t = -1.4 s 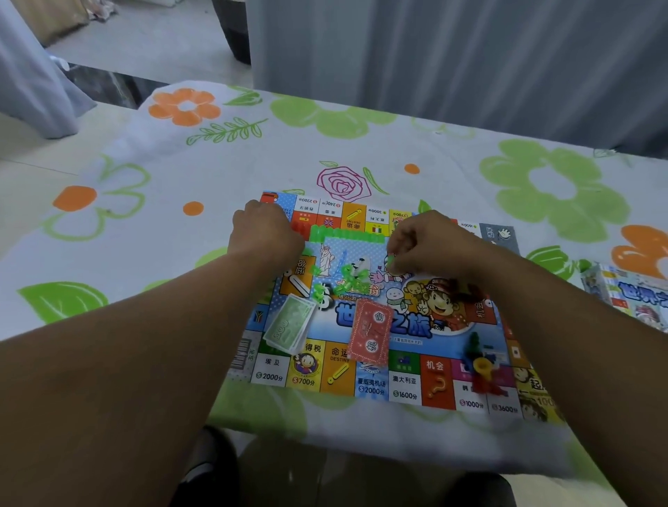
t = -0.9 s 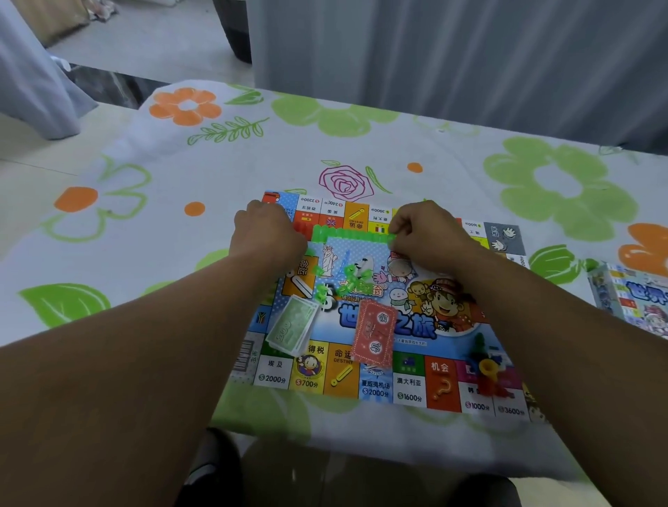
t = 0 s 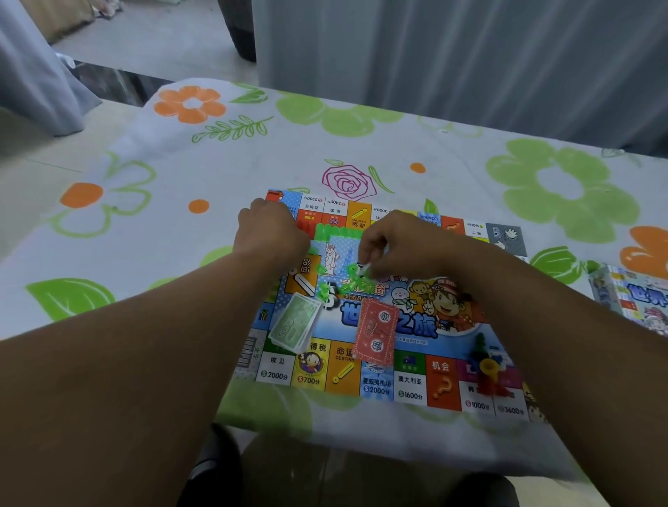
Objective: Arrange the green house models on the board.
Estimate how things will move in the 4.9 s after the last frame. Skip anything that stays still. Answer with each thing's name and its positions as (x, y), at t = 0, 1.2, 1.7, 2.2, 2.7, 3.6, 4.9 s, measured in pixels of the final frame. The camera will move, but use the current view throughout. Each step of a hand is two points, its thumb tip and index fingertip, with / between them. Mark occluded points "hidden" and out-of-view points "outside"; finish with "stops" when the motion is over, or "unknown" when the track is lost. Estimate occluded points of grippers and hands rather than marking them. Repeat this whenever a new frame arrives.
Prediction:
small green house model: (366, 270) (400, 264) (402, 242) stops
small green house model: (353, 269) (353, 269) (353, 269) (353, 269) (350, 269) (415, 246) (408, 242)
right hand: (370, 269)/(361, 264) (400, 273)/(397, 261) (402, 242)/(404, 238) (401, 244)/(402, 237) (339, 259)/(361, 258) (421, 252)/(420, 241) (418, 245)/(408, 234)

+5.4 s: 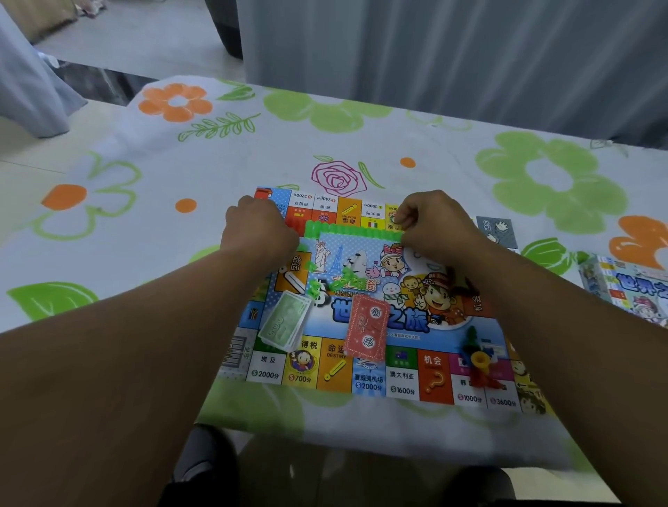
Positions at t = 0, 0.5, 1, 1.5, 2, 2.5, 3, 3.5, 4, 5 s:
small green house model: (356, 278) (354, 277) (360, 256) (351, 246) (330, 237) (325, 235) stops
right hand: (411, 232)/(397, 225) (354, 287)/(362, 272) (366, 256)/(364, 252) (361, 244)/(349, 240) (341, 235)/(334, 240) (338, 229)/(328, 227) (336, 231)/(329, 227) (333, 232)/(328, 226) (334, 232)/(328, 224) (349, 256)/(345, 243)

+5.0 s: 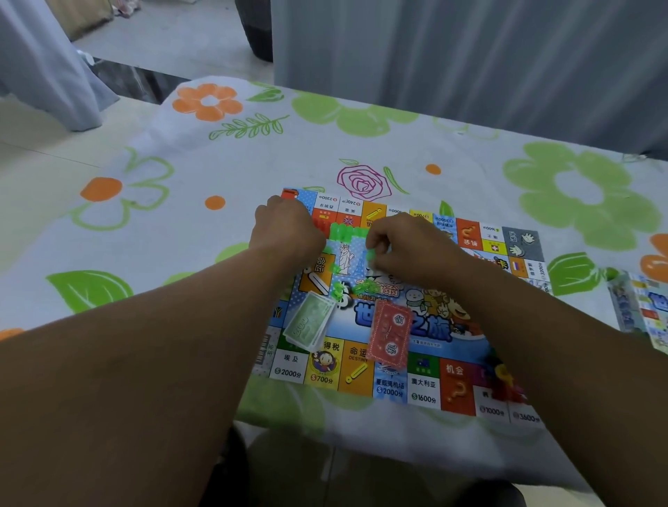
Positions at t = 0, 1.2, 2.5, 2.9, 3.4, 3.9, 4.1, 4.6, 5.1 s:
small green house model: (372, 257) (356, 237) stops
small green house model: hidden hidden (372, 270) (371, 258) (376, 255) (374, 257) (371, 253) (364, 241) (363, 239)
right hand: (372, 260)/(369, 247) (369, 235)/(361, 230) (378, 270)/(378, 268) (376, 255)/(371, 256) (383, 251)/(376, 249) (380, 258)/(379, 252) (375, 252)/(373, 247) (379, 236)/(370, 234) (376, 236)/(369, 233)

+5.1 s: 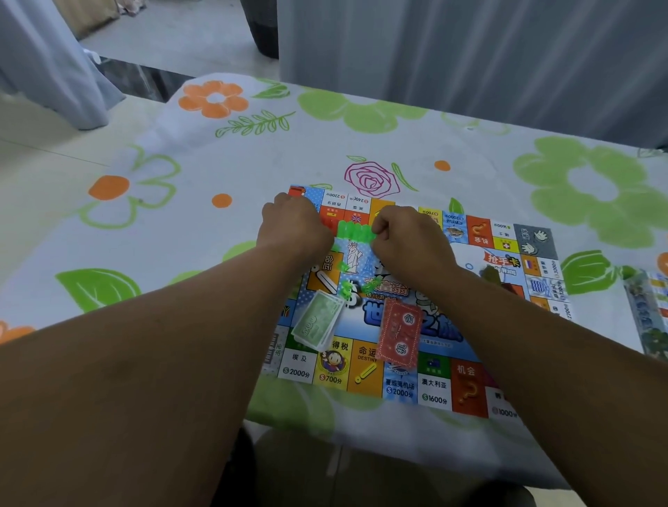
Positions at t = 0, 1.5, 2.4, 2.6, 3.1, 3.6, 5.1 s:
small green house model: hidden (398, 261) (379, 240) (379, 238) hidden hidden hidden
small green house model: hidden hidden hidden hidden hidden (364, 257) (386, 243)
right hand: (384, 234)/(377, 231) (413, 261)/(417, 260) (386, 239)/(386, 231) (387, 238)/(385, 231) (378, 239)/(368, 236) (367, 252)/(373, 251) (390, 242)/(395, 239)

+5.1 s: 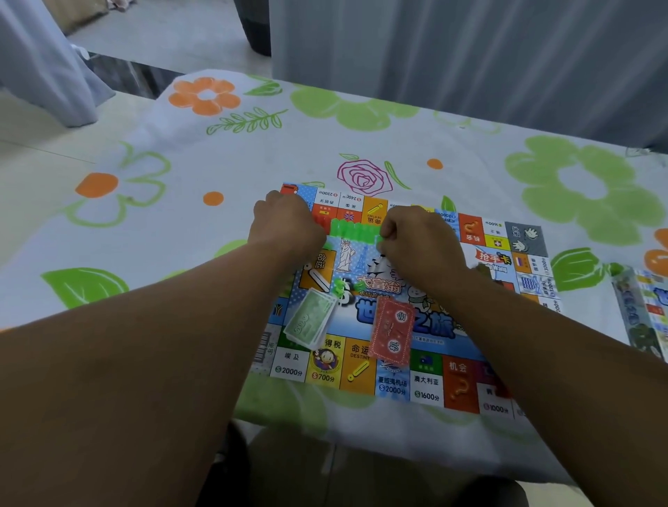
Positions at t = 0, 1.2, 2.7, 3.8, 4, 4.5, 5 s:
small green house model: hidden hidden (394, 267) (383, 236) (383, 236) (386, 235) hidden
right hand: (382, 239)/(387, 237) (341, 235)/(329, 227) (397, 270)/(393, 262) (379, 239)/(390, 229) (380, 238)/(391, 228) (394, 236)/(394, 228) (337, 288)/(359, 279)

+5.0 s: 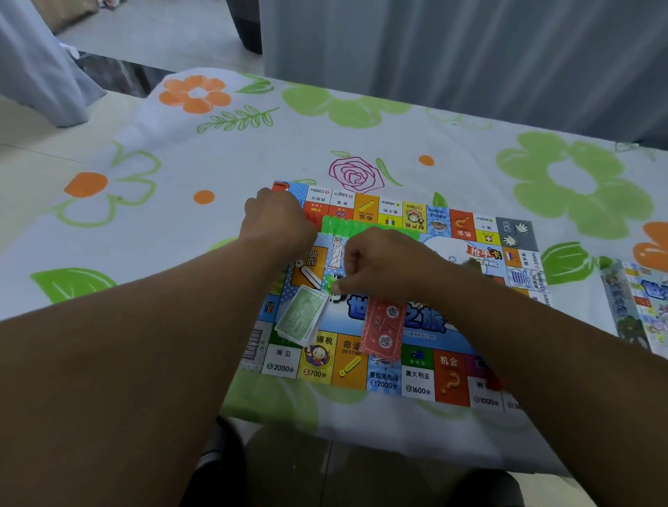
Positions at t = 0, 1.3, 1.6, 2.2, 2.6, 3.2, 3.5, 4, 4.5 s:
small green house model: (345, 280) (380, 257) (384, 257) (387, 256) (388, 250) (387, 239) stops
right hand: (328, 286)/(351, 276) (381, 254)/(389, 257) (384, 257)/(381, 252) (386, 262)/(389, 251) (394, 247)/(390, 247) (391, 236)/(392, 234) (394, 234)/(392, 234) (395, 236)/(394, 233) (340, 279)/(319, 272)

